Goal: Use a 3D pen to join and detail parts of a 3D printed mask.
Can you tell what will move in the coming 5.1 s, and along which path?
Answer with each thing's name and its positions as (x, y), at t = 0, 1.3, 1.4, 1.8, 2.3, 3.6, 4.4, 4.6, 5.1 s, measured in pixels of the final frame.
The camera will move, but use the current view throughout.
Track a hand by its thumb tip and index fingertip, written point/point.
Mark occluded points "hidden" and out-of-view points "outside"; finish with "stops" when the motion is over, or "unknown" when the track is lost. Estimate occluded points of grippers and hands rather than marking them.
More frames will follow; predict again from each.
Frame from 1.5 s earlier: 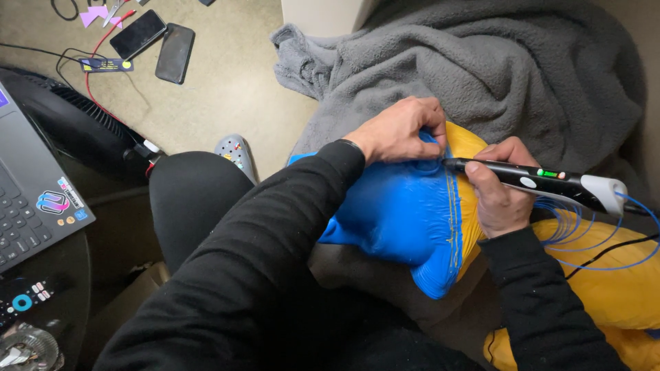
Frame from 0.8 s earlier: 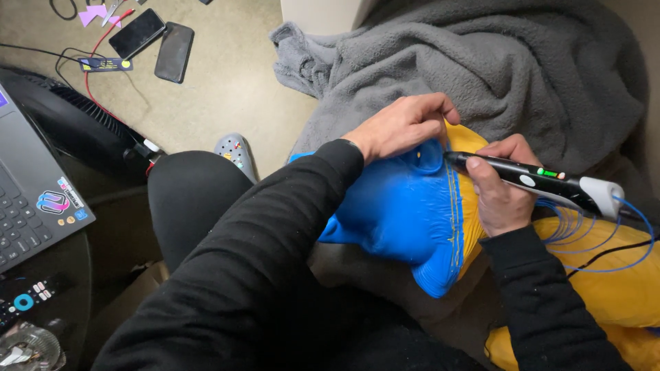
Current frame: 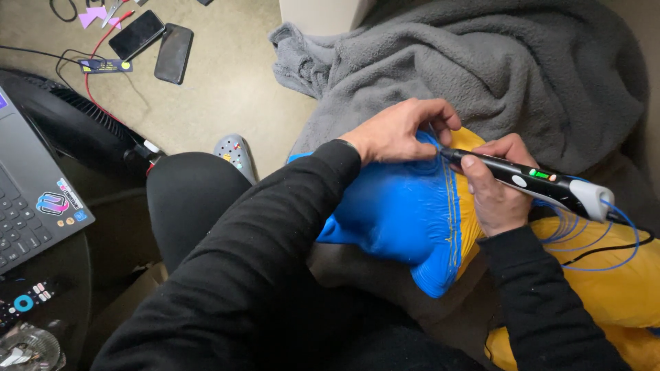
left hand: (432, 150)/(454, 127) (435, 129)/(445, 129) (434, 132)/(441, 132) (433, 151)/(434, 140) (436, 132)/(441, 132) (436, 131)/(439, 134) (436, 138)/(440, 126) (438, 139)/(442, 125) (440, 145)/(435, 136)

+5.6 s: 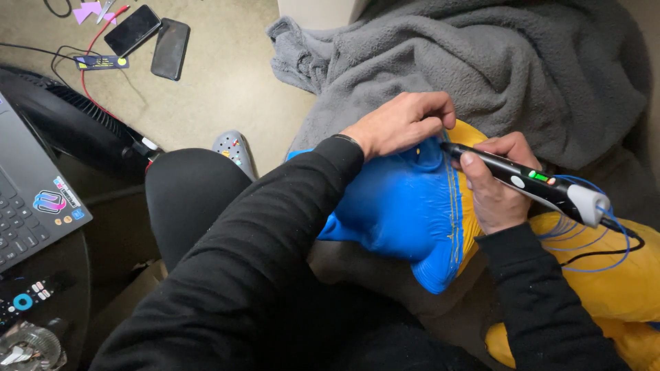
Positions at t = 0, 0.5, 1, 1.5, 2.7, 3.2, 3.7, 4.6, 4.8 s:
black and white 3D pen: (526, 179) (533, 179) (529, 180) (526, 179) (527, 175) (529, 176) (531, 176) (553, 196) (576, 230)
left hand: (440, 127)/(445, 123) (451, 134)/(433, 149) (437, 130)/(439, 122) (435, 149)/(442, 130) (440, 111)/(449, 102) (439, 112)/(448, 102) (438, 137)/(447, 106) (404, 120)/(382, 110) (390, 137)/(383, 135)
right hand: (467, 156)/(483, 155) (471, 160)/(484, 163) (469, 158)/(483, 158) (467, 154)/(483, 153) (469, 151)/(483, 151) (468, 153)/(482, 152) (472, 152)/(486, 154) (505, 175)/(513, 176) (534, 200)/(539, 202)

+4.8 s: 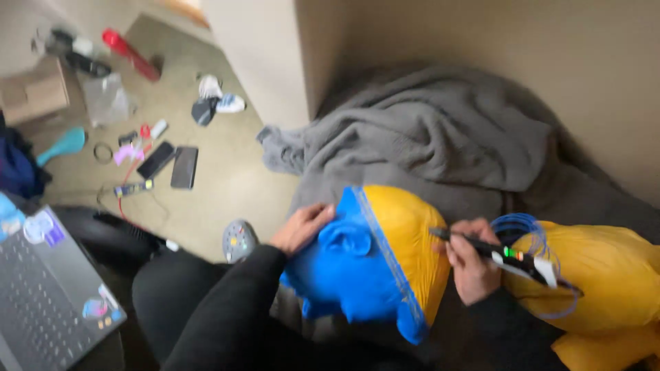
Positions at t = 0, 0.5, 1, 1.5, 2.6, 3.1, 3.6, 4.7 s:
black and white 3D pen: (496, 254) (569, 321) (475, 274) (430, 258) (429, 265) (428, 267) (430, 258) (434, 257)
blue and yellow head-shaped mask: (367, 260) (389, 255) (360, 231) (367, 230) (361, 234) stops
left hand: (333, 214)/(333, 212) (322, 247)/(333, 241) (349, 273)/(358, 260) (356, 279)/(373, 263) (368, 279)/(375, 261) stops
right hand: (456, 237)/(462, 237) (527, 297)/(528, 290) (430, 258)/(435, 253) (381, 252)/(391, 249) (381, 262)/(392, 255) (379, 268)/(391, 260) (382, 255)/(393, 250) (384, 258)/(394, 253)

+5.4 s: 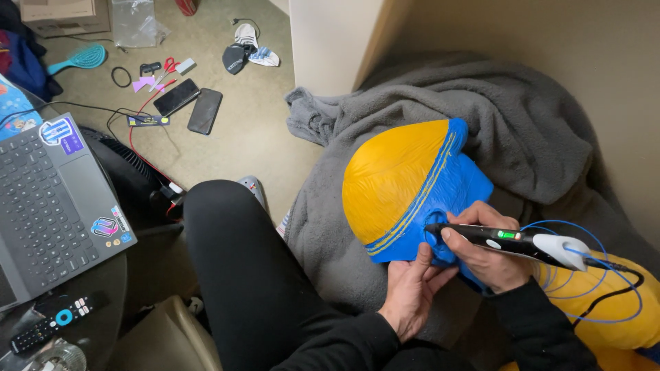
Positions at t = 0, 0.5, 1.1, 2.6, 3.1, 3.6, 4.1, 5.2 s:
black and white 3D pen: (503, 239) (506, 238) (502, 242) (503, 235) (502, 239) (502, 233) (528, 227) (521, 237)
blue and yellow head-shaped mask: (420, 196) (419, 195) (418, 195) (417, 194) (419, 195) (418, 194) (423, 193) (431, 186)
left hand: (425, 244)/(433, 230) (424, 242)/(432, 229) (423, 241)/(432, 228) (423, 241)/(433, 229) (424, 243)/(433, 229) (424, 243)/(434, 228) (414, 231)/(430, 224) (407, 196)/(400, 196)
right hand: (445, 233)/(458, 232) (450, 221)/(461, 221) (443, 230)/(457, 229) (443, 225)/(455, 222) (442, 230)/(457, 226) (441, 231)/(457, 230) (470, 205)/(477, 206) (496, 209)/(495, 198)

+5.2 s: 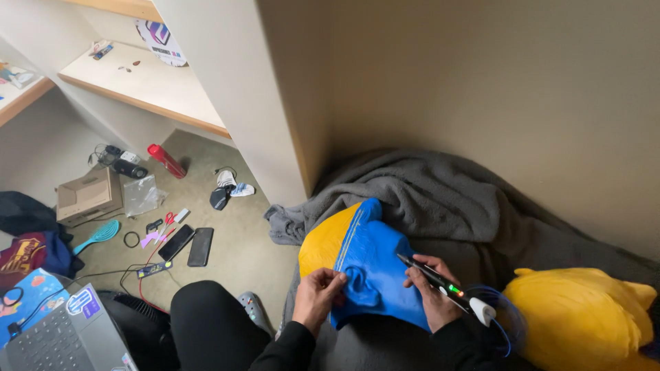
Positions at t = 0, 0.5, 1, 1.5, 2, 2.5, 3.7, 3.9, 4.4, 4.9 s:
black and white 3D pen: (445, 288) (454, 298) (441, 321) (432, 315) (434, 318) (432, 324) (433, 321) (433, 326) (452, 326) (411, 287)
blue and yellow head-shaped mask: (363, 263) (368, 269) (367, 255) (366, 255) (366, 255) (366, 255) (366, 253) (367, 253) (356, 259) (347, 279)
left hand: (344, 277)/(342, 278) (331, 298)/(305, 267) (347, 286)/(301, 257) (352, 284)/(302, 254) (352, 283)/(301, 253) (351, 282)/(301, 253) (353, 280)/(302, 251) (353, 280)/(303, 251) (329, 276)/(288, 260) (319, 312)/(281, 276)
right hand: (414, 268)/(416, 258) (413, 285)/(417, 271) (397, 300)/(413, 292) (391, 292)/(406, 284) (392, 296)/(407, 289) (389, 305)/(405, 297) (393, 296)/(408, 289) (391, 302)/(406, 293) (404, 315)/(412, 305) (370, 285)/(375, 275)

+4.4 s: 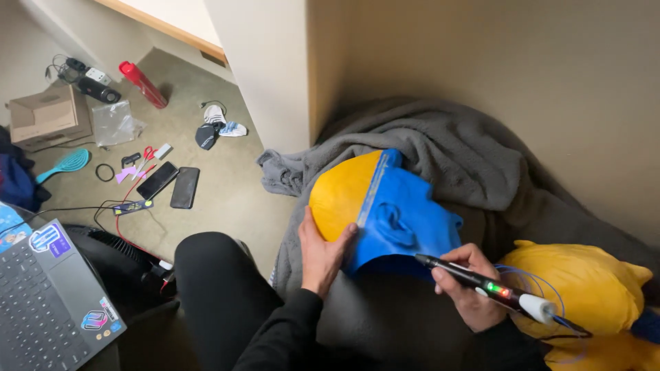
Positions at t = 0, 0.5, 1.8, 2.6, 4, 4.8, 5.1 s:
black and white 3D pen: (486, 286) (445, 245) (432, 249) (439, 237) (481, 231) (440, 210) (438, 211)
blue and yellow head-shaped mask: (383, 212) (370, 232) (364, 231) (367, 235) (376, 252) (367, 267) (363, 266)
left hand: (354, 227)/(307, 207) (340, 262)/(298, 222) (360, 266)/(296, 233) (364, 275)/(296, 235) (368, 313)/(299, 252) (330, 254)/(299, 216) (329, 256)/(297, 216)
right hand: (435, 272)/(442, 263) (401, 240)/(407, 230) (389, 243)/(400, 236) (398, 232)/(409, 224) (445, 218)/(448, 214) (402, 217)/(407, 220) (398, 218)/(403, 219)

